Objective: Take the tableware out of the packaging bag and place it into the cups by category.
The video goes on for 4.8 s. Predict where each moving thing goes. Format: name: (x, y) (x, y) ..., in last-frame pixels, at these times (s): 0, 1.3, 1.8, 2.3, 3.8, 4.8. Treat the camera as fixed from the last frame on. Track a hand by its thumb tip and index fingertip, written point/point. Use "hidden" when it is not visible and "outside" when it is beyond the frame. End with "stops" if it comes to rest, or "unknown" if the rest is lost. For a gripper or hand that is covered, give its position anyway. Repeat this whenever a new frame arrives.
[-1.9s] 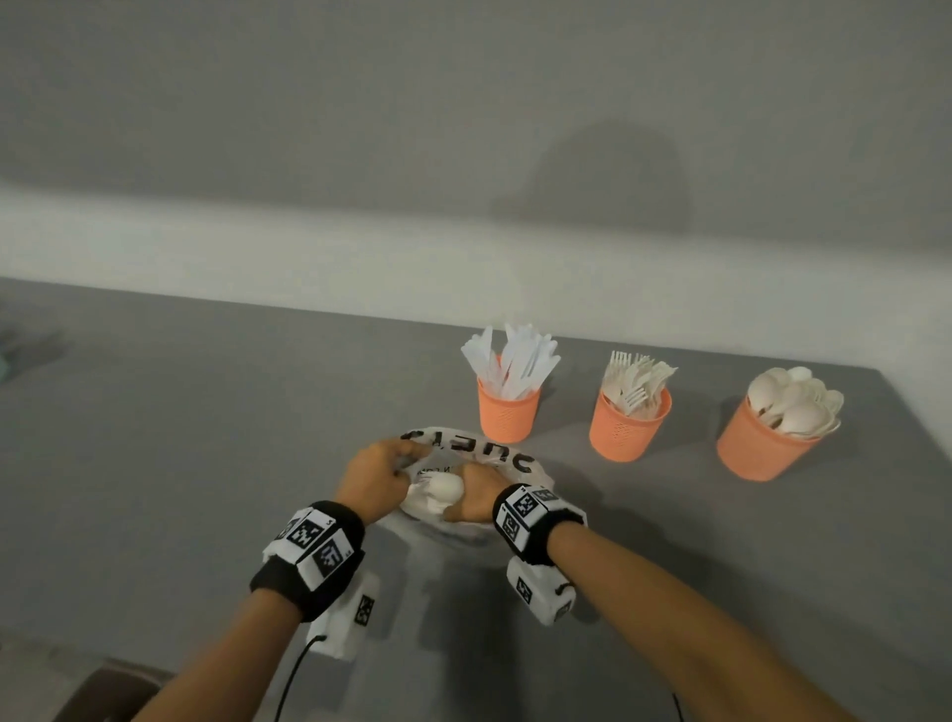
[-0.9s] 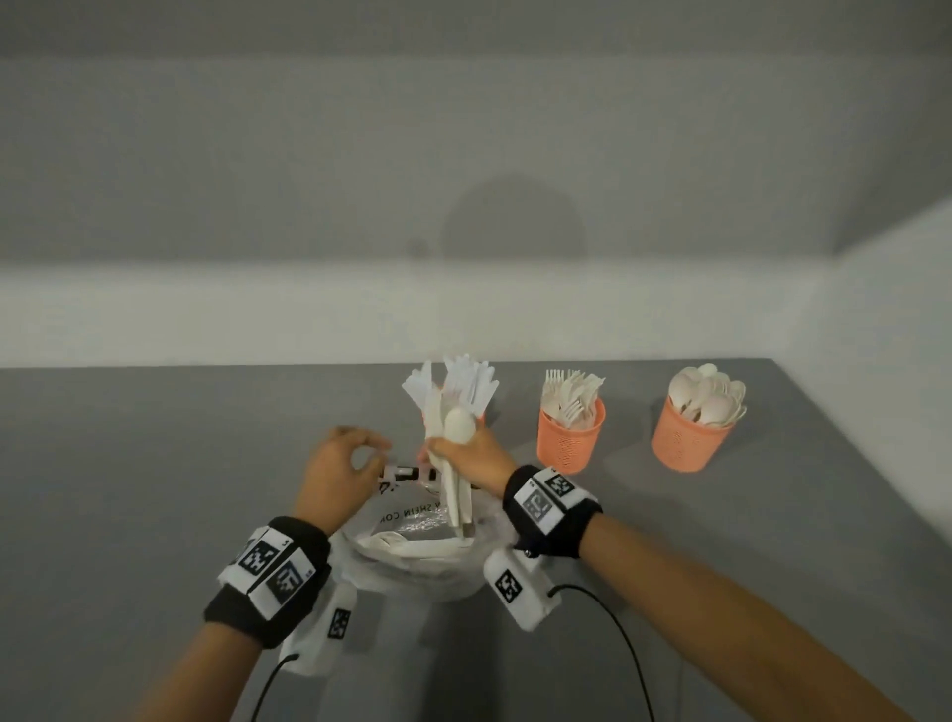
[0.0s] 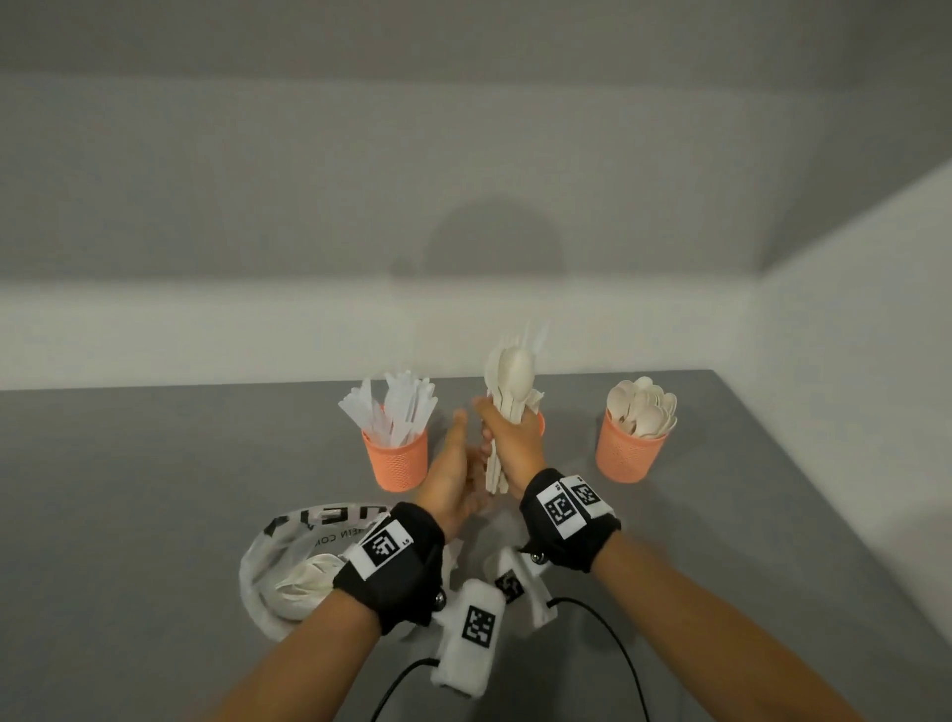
bunch of white plastic cutlery: (509, 409) (545, 452) (543, 454) (532, 445) (539, 430) (559, 439)
white plastic knife: hidden hidden (475, 432) (376, 385) hidden hidden
few white plastic forks: hidden hidden hidden hidden (500, 426) (525, 422)
left hand: (469, 410)/(511, 430) (512, 406)/(514, 413) (451, 397)/(443, 387) (371, 360)/(370, 332) (536, 422)/(521, 411) (542, 420)/(536, 419)
right hand: (474, 402)/(480, 413) (524, 449)/(516, 467) (510, 455)/(505, 479) (499, 435)/(497, 440) (531, 451)/(541, 448) (548, 460)/(550, 451)

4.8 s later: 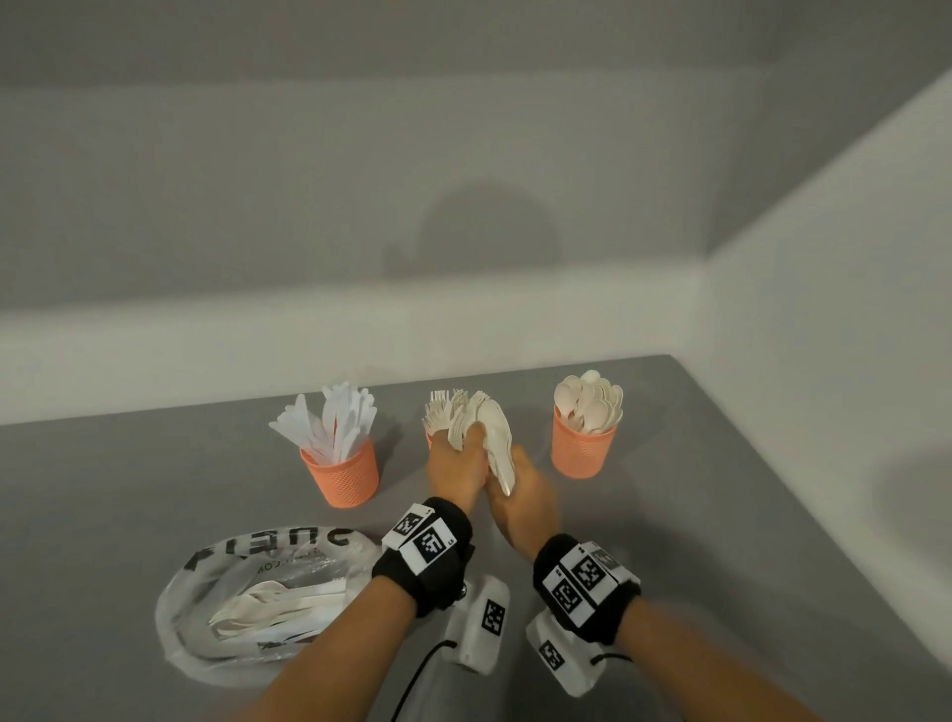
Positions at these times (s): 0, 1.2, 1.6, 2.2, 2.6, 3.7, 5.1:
clear plastic bag with black lettering: (265, 600) (265, 600) (265, 600) (265, 600) (265, 600) (265, 600) (284, 599)
bunch of white plastic cutlery: (497, 444) (526, 467) (523, 477) (596, 431) (627, 356) hidden hidden
few white plastic forks: (461, 429) (462, 466) (477, 425) (491, 420) (405, 387) hidden hidden
left hand: (476, 426)/(473, 425) (477, 415)/(488, 435) (529, 412)/(506, 422) (505, 401)/(512, 433) (386, 345)/(414, 374) (448, 400)/(448, 395) (241, 555)/(247, 562)
right hand: (484, 467)/(489, 456) (511, 452)/(496, 465) (488, 486)/(503, 502) (563, 405)/(572, 409) (603, 329)/(613, 339) (570, 376)/(560, 365) (296, 604)/(296, 595)

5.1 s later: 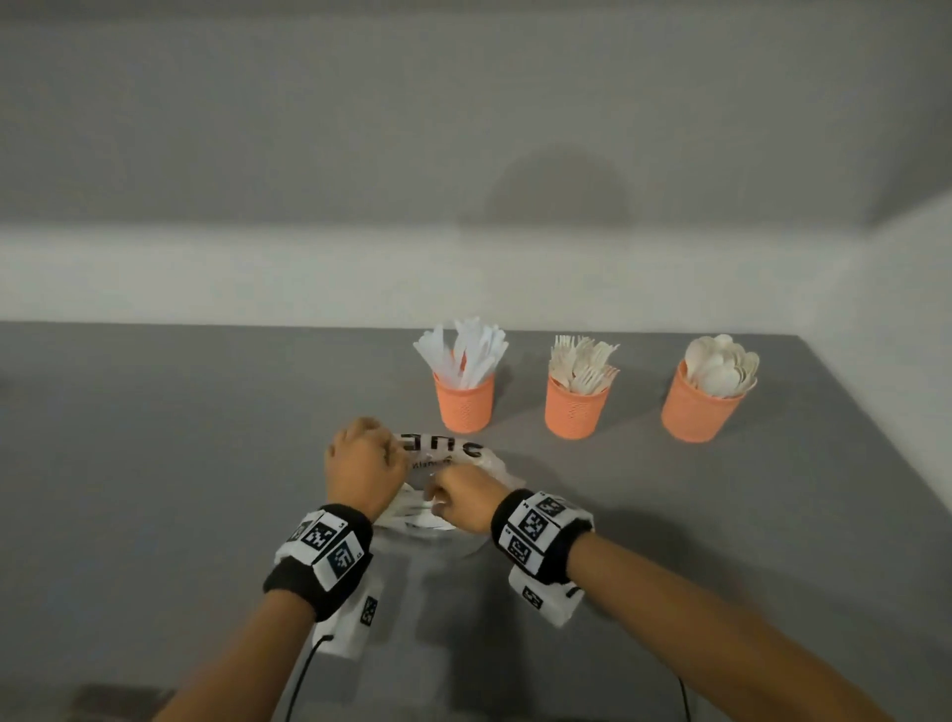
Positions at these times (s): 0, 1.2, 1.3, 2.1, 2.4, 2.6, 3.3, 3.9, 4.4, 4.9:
clear plastic bag with black lettering: (439, 488) (457, 501) (456, 500) (443, 494) (440, 489) (422, 486) (472, 430) stops
bunch of white plastic cutlery: (416, 512) (435, 518) (438, 517) (440, 483) (421, 471) (461, 413) (647, 370) (638, 367) (629, 386) (629, 380)
left hand: (394, 450)/(396, 457) (389, 491)/(431, 460) (385, 492)/(427, 461) (364, 467)/(379, 470) (373, 458)/(373, 436) (354, 460)/(354, 439) (578, 399)/(622, 428) (675, 391)/(661, 381) (651, 350)/(643, 377) (604, 346)/(595, 345)
right hand: (434, 499)/(431, 494) (449, 529)/(454, 511) (441, 523)/(453, 505) (439, 503)/(438, 479) (423, 498)/(413, 466) (444, 429)/(443, 413) (613, 360)/(614, 363) (615, 387)/(615, 386) (597, 390)/(587, 393) (605, 377)/(587, 389)

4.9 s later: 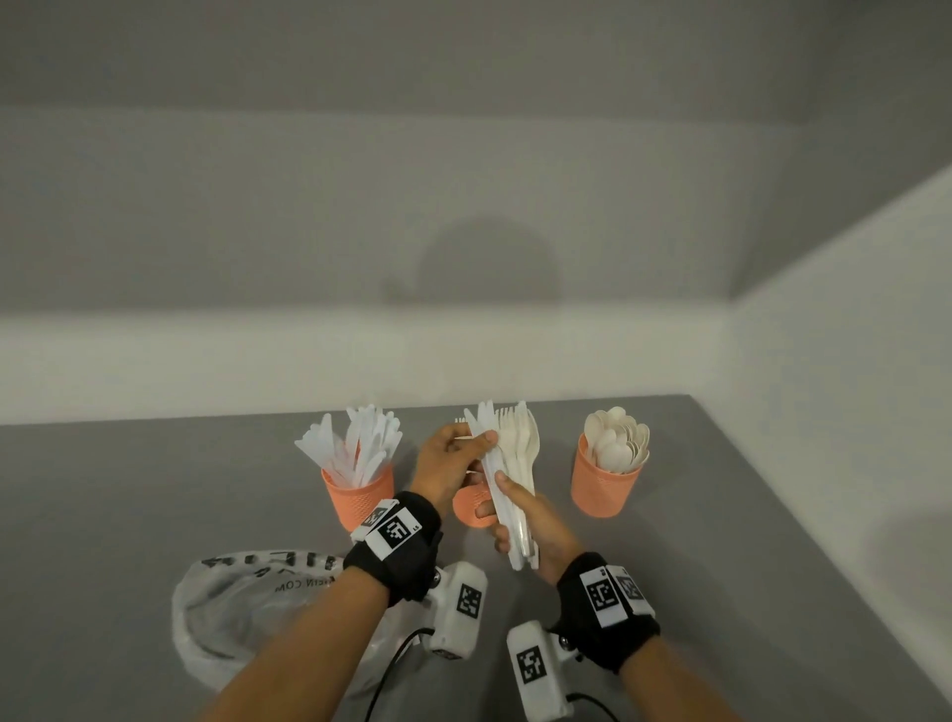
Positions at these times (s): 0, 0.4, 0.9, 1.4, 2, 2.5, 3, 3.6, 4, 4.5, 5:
bunch of white plastic cutlery: (515, 476) (517, 479) (512, 482) (502, 482) (485, 490) (462, 500) (498, 498) (508, 510) (508, 509) (502, 501) (514, 502)
few white plastic knives: (494, 469) (493, 473) (485, 482) (334, 386) (346, 449) hidden hidden hidden hidden hidden hidden
white plastic knife: hidden hidden hidden hidden hidden hidden hidden (466, 456) (383, 379) (330, 429) (349, 434)
left hand: (493, 436)/(486, 434) (492, 436)/(483, 437) (476, 450)/(485, 465) (319, 355)/(295, 305) (340, 459)/(344, 431) (453, 435)/(458, 441) (499, 420)/(494, 437) (473, 423)/(477, 432) (326, 309)/(333, 314) (316, 396)/(311, 378) (336, 417)/(341, 400)
right hand: (494, 471)/(477, 485) (494, 475)/(477, 486) (486, 481)/(478, 480) (476, 494)/(474, 488) (461, 486)/(466, 503) (437, 496)/(438, 510) (468, 494)/(472, 511) (488, 525)/(471, 511) (481, 522)/(475, 519) (476, 496)/(467, 499) (493, 499)/(487, 507)

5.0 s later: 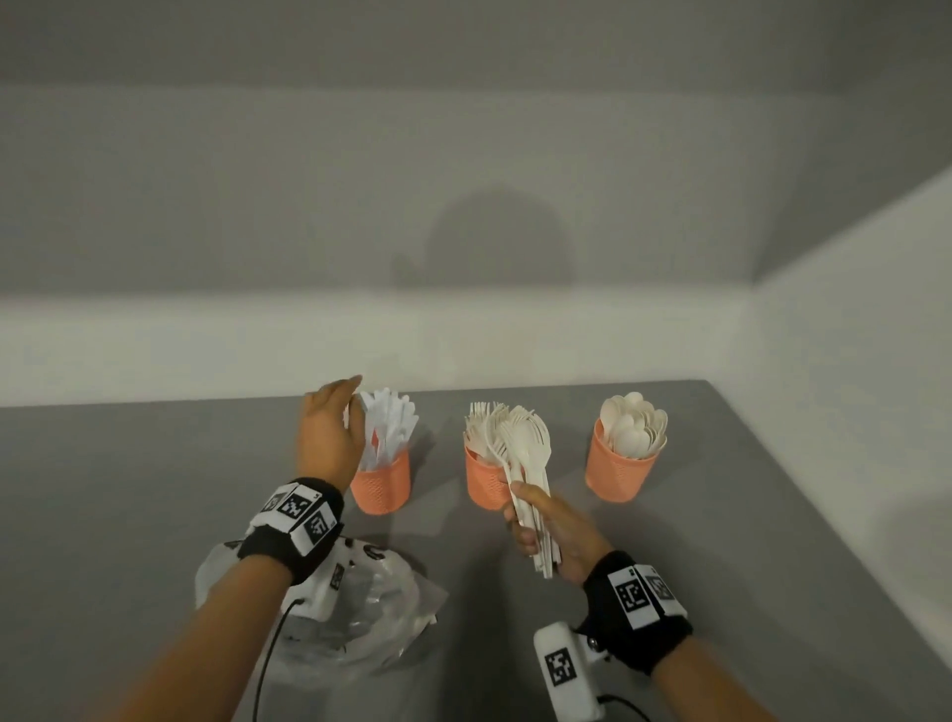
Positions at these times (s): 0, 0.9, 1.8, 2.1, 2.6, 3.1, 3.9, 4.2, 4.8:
bunch of white plastic cutlery: (531, 485) (582, 508) (598, 508) (615, 509) (631, 506) (627, 506) (592, 492) (589, 489) (600, 474)
few white plastic forks: hidden (518, 498) (440, 424) (447, 389) (474, 397) (470, 415) hidden hidden hidden
left hand: (353, 400)/(357, 383) (554, 457)/(549, 486) (445, 371)/(449, 403) (454, 342)/(461, 384) (485, 362)/(495, 388) (484, 396)/(479, 399) (533, 409)/(497, 372) (578, 440)/(569, 453) (551, 432)/(561, 445)
right hand: (509, 482)/(504, 490) (550, 493)/(534, 498) (573, 489)/(564, 511) (594, 486)/(584, 510) (611, 486)/(602, 505) (604, 489)/(597, 506) (580, 472)/(565, 488) (581, 463)/(559, 480) (605, 485)/(606, 474)

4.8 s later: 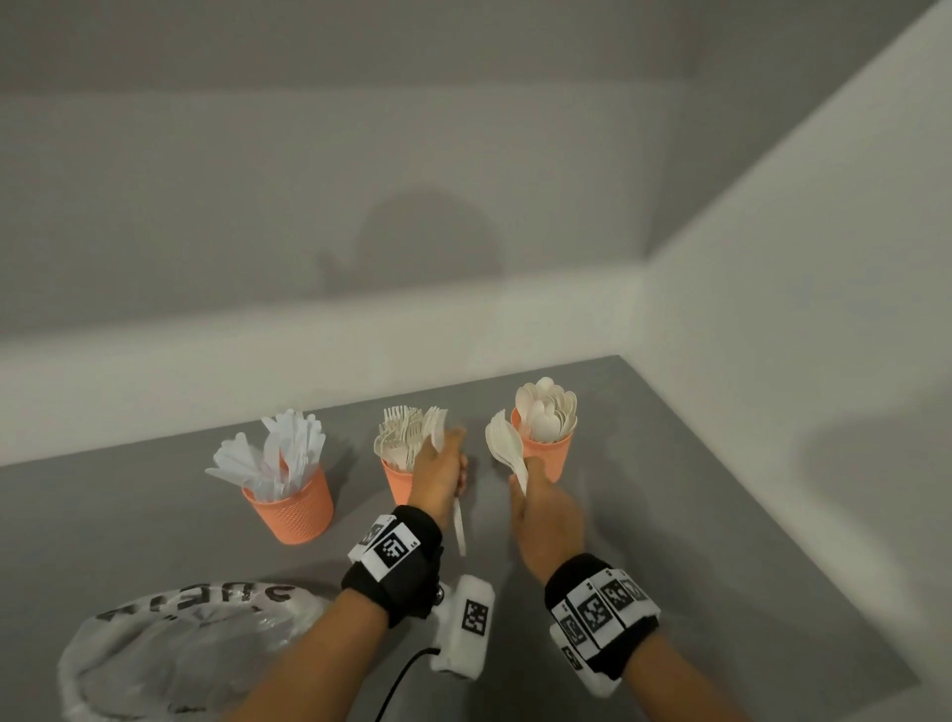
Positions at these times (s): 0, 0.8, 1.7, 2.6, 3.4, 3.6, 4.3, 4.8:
bunch of white plastic cutlery: (513, 464) (517, 495) (577, 394) (569, 378) (561, 381) (561, 385) hidden hidden
few white plastic forks: (446, 473) (471, 472) (375, 367) (396, 380) hidden hidden hidden hidden
left hand: (461, 430)/(470, 443) (498, 446)/(497, 458) (373, 344)/(375, 330) (397, 368)/(405, 357) (423, 402)/(428, 373) (443, 410)/(420, 385) (448, 423)/(414, 393) (448, 414)/(408, 399)
right hand: (517, 474)/(520, 463) (506, 470)/(490, 498) (578, 400)/(554, 397) (555, 384)/(553, 385) (552, 357)/(545, 343) (556, 359)/(544, 360) (530, 368)/(528, 356) (520, 390)/(521, 372)

